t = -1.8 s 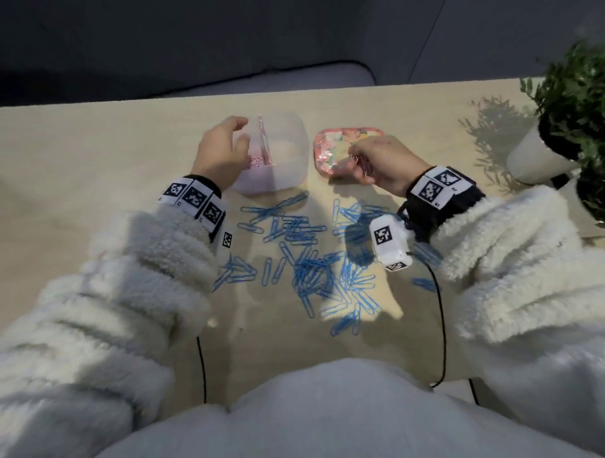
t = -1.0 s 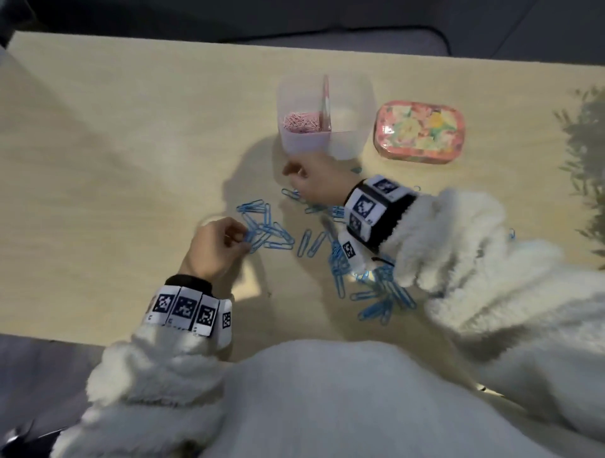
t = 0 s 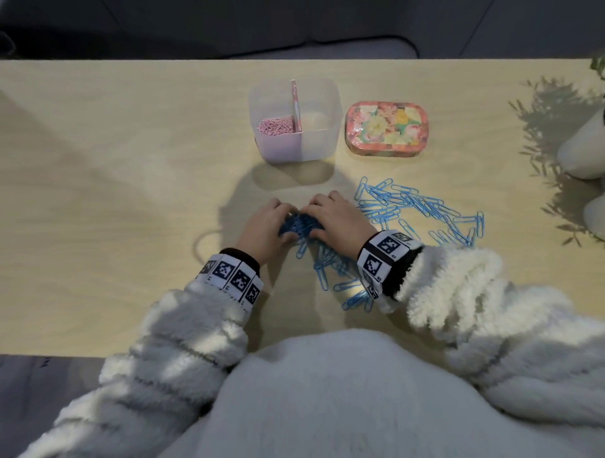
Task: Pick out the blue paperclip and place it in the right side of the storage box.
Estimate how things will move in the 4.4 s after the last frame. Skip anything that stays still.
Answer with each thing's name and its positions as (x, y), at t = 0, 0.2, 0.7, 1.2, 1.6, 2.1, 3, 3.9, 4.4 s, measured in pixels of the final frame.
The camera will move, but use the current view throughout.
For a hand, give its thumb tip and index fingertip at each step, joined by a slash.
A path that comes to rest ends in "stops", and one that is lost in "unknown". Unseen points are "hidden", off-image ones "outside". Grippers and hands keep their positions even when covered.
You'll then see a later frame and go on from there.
bunch of blue paperclips: (306, 224) (317, 217) (329, 97) (322, 112) (317, 123) (317, 123) (317, 123) hidden hidden
bunch of blue paperclips: (290, 225) (297, 223) (298, 217) (317, 102) hidden hidden hidden hidden hidden
bunch of blue paperclips: hidden hidden hidden hidden hidden (301, 226) (325, 165) hidden hidden
bunch of blue paperclips: hidden hidden hidden hidden hidden (272, 242) (291, 237) (323, 113) hidden
left hand: (297, 237)/(293, 216) (292, 227)/(294, 217) (296, 219)/(298, 215) (306, 114)/(313, 111) (305, 108)/(311, 111) (284, 261)/(262, 234) (276, 237)/(282, 234) (310, 110)/(322, 113) (332, 260)/(330, 211)
right hand: (309, 233)/(301, 208) (323, 222)/(314, 211) (334, 103)/(331, 94) (352, 83)/(332, 82) (363, 127)/(347, 128) (293, 240)/(304, 219) (327, 166)/(326, 168) (424, 173)/(403, 173) (380, 207)/(375, 194)

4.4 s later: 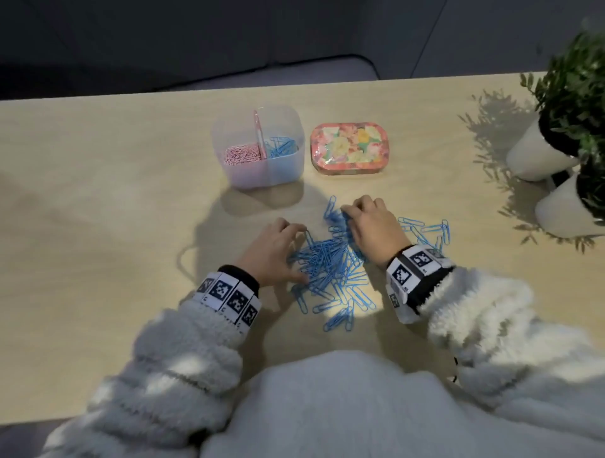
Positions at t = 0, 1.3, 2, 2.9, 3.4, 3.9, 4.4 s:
bunch of blue paperclips: (342, 225) (325, 134) hidden hidden hidden hidden hidden
bunch of blue paperclips: hidden (288, 237) (280, 136) hidden hidden hidden hidden
bunch of blue paperclips: hidden hidden hidden (322, 240) (312, 244) (312, 122) hidden
bunch of blue paperclips: hidden hidden hidden hidden (296, 246) (295, 246) (283, 171)
left hand: (309, 282)/(303, 233) (282, 239)/(288, 233) (271, 135)/(272, 129) (291, 263)/(283, 238) (289, 254)/(287, 245) (287, 252)/(286, 246) (277, 171)/(278, 169)
right hand: (351, 225)/(345, 212) (314, 143)/(311, 135) (334, 131)/(327, 125) (311, 253)/(317, 223) (324, 240)/(312, 237) (311, 137)/(311, 132) (307, 118)/(294, 121)

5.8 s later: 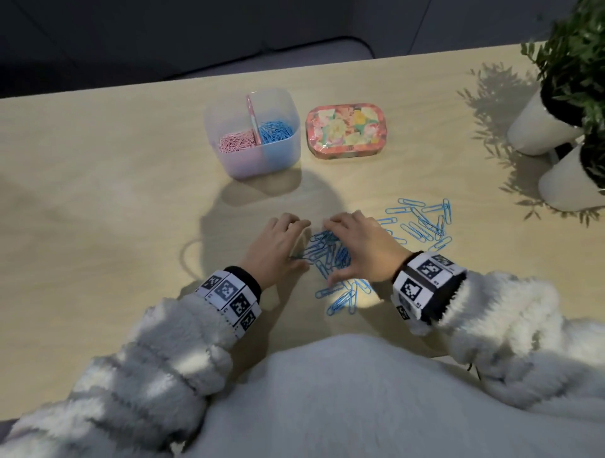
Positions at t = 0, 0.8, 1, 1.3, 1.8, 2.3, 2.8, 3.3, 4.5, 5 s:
bunch of blue paperclips: (333, 247) (324, 236) (319, 215) (284, 103) hidden hidden hidden hidden hidden hidden
bunch of blue paperclips: hidden (308, 243) (311, 244) (309, 241) (309, 238) (280, 125) hidden hidden hidden hidden
bunch of blue paperclips: hidden hidden hidden hidden hidden hidden hidden (370, 244) (313, 111) hidden
bunch of blue paperclips: hidden hidden hidden hidden hidden hidden hidden (341, 245) (306, 224) (273, 123)
left hand: (308, 267)/(306, 227) (302, 244)/(300, 236) (301, 241)/(300, 236) (300, 243)/(299, 238) (301, 237)/(301, 235) (280, 131)/(274, 120) (359, 272)/(342, 221) (343, 275)/(342, 220) (302, 222)/(305, 217) (264, 123)/(264, 118)
right hand: (327, 281)/(324, 225) (328, 239)/(327, 232) (323, 220)/(324, 215) (287, 115)/(297, 113) (345, 146)/(340, 154) (444, 241)/(444, 234) (461, 209)/(461, 210) (375, 234)/(375, 222) (317, 126)/(324, 128) (315, 103)/(306, 108)

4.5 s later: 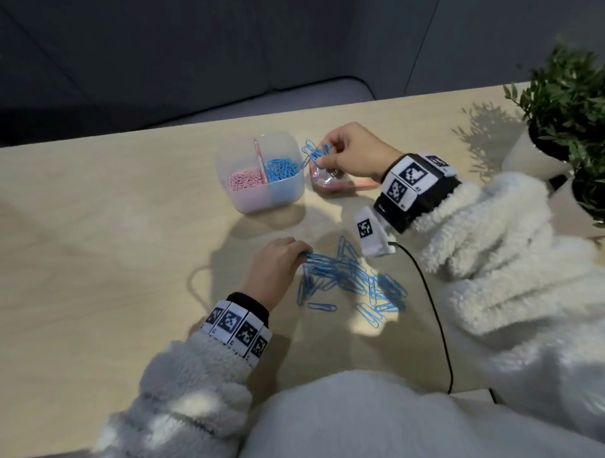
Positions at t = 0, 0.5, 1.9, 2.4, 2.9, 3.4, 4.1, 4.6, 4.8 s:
bunch of blue paperclips: (310, 257) (279, 164) hidden hidden hidden hidden hidden hidden hidden
bunch of blue paperclips: hidden hidden (346, 271) (356, 254) (285, 145) hidden hidden hidden hidden
bunch of blue paperclips: hidden hidden (331, 268) (314, 262) (295, 238) (285, 156) hidden hidden hidden
left hand: (306, 255)/(309, 250) (270, 164)/(270, 159) (332, 279)/(330, 256) (314, 266)/(311, 258) (298, 246)/(294, 240) (289, 161)/(280, 154) (326, 308)/(309, 253) (316, 268)/(317, 260) (313, 264)/(312, 260)
right hand: (319, 166)/(326, 168) (316, 145)/(309, 149) (338, 287)/(345, 261) (354, 257)/(353, 259) (286, 158)/(294, 159) (326, 171)/(316, 168) (342, 277)/(327, 240) (357, 289)/(349, 277) (363, 283)/(349, 272)

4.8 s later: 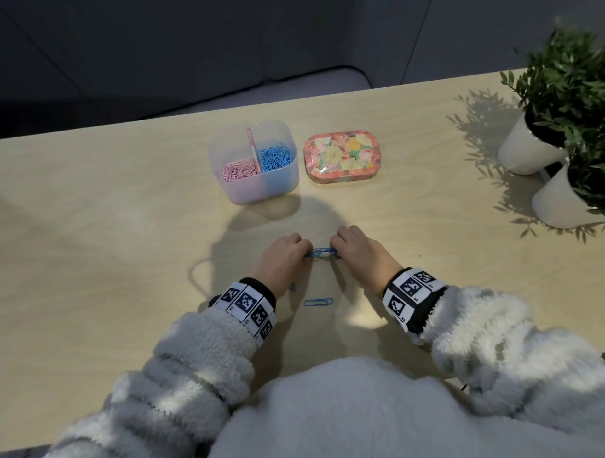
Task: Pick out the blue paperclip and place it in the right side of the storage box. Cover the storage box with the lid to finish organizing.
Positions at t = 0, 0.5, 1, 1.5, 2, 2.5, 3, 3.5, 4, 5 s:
bunch of blue paperclips: (328, 252) (287, 131) hidden hidden hidden hidden hidden hidden hidden hidden
bunch of blue paperclips: (313, 253) (304, 242) (273, 134) hidden hidden hidden hidden hidden hidden hidden
few blue paperclips: hidden (284, 280) (284, 280) (284, 280) (299, 278) (280, 258) (320, 287) (303, 198) hidden hidden
few blue paperclips: hidden (340, 250) (340, 250) (340, 250) (338, 263) (376, 239) (354, 267) (351, 266) (348, 254) hidden
blue paperclip: (319, 302) (319, 302) (319, 302) (319, 302) (319, 302) (319, 302) (327, 302) (311, 203) hidden hidden
left hand: (308, 254)/(308, 250) (299, 244)/(301, 243) (265, 140)/(268, 135) (281, 238)/(285, 231) (299, 279)/(292, 274) (271, 258)/(284, 262) (325, 306)/(322, 294) (309, 202)/(300, 207) (262, 132)/(265, 130) (221, 160)/(230, 155)
right hand: (359, 273)/(344, 262) (296, 143)/(296, 144) (329, 160)/(313, 167) (361, 254)/(352, 236) (348, 263)/(349, 264) (374, 243)/(373, 248) (358, 268)/(359, 273) (358, 269)/(356, 270) (347, 261)/(350, 260) (345, 160)/(376, 159)

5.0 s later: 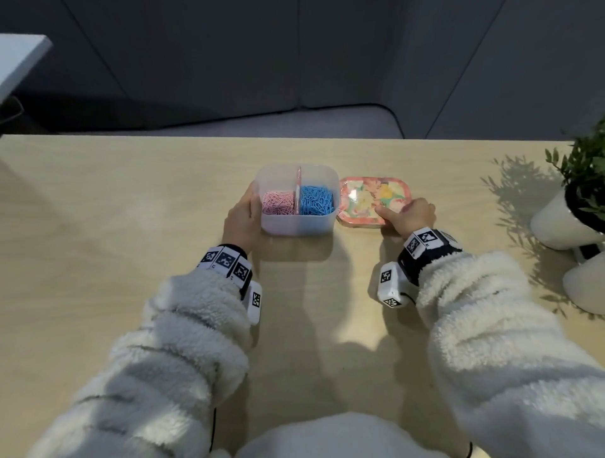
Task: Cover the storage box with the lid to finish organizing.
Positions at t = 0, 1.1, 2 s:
floral pink lid: (373, 200) (335, 200) (333, 201)
left hand: (257, 192)/(265, 187) (297, 182)/(298, 180) (307, 177)/(303, 182)
right hand: (376, 207)/(406, 209) (363, 186)/(379, 176) (367, 193)/(371, 178)

